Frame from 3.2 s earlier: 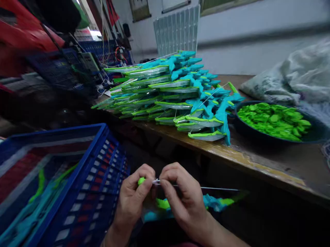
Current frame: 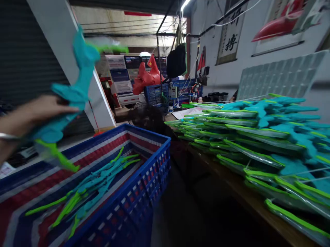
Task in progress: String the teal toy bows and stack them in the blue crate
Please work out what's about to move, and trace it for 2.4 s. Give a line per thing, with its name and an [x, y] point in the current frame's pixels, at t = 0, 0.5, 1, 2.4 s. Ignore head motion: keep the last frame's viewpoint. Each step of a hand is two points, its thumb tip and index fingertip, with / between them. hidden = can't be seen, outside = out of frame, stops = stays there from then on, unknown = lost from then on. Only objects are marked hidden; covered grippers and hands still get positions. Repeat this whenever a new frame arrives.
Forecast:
teal and green toy bow: hidden [237, 88] [222, 206] [238, 232]

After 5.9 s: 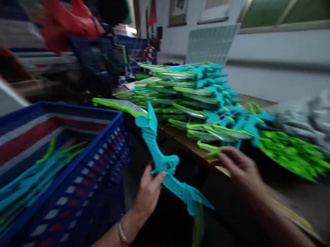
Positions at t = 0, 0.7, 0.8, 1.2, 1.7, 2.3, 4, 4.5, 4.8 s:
teal and green toy bow: [165, 165] [172, 168] [173, 168] [174, 167] [176, 169] [177, 173] hidden [177, 190] [184, 198]
small green plastic cap: [213, 155] [187, 170] [187, 171] [180, 172] [180, 173] [182, 176] hidden [176, 193] [185, 201]
left hand: [166, 168]/[161, 159] [173, 173]/[168, 161] [173, 172]/[169, 161] [173, 174]/[170, 160] [175, 176]/[171, 165] [179, 178]/[175, 168] unknown
right hand: [210, 147]/[208, 149] [188, 175]/[180, 164] [189, 175]/[181, 166] [182, 171]/[182, 169] [184, 171]/[183, 164] [186, 177]/[188, 176] outside unknown

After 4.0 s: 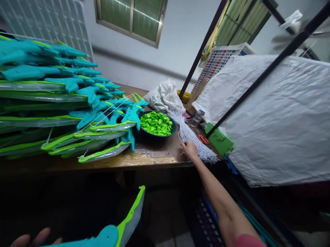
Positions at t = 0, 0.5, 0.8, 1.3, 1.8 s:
white bowstring: hidden hidden [117, 185] outside outside

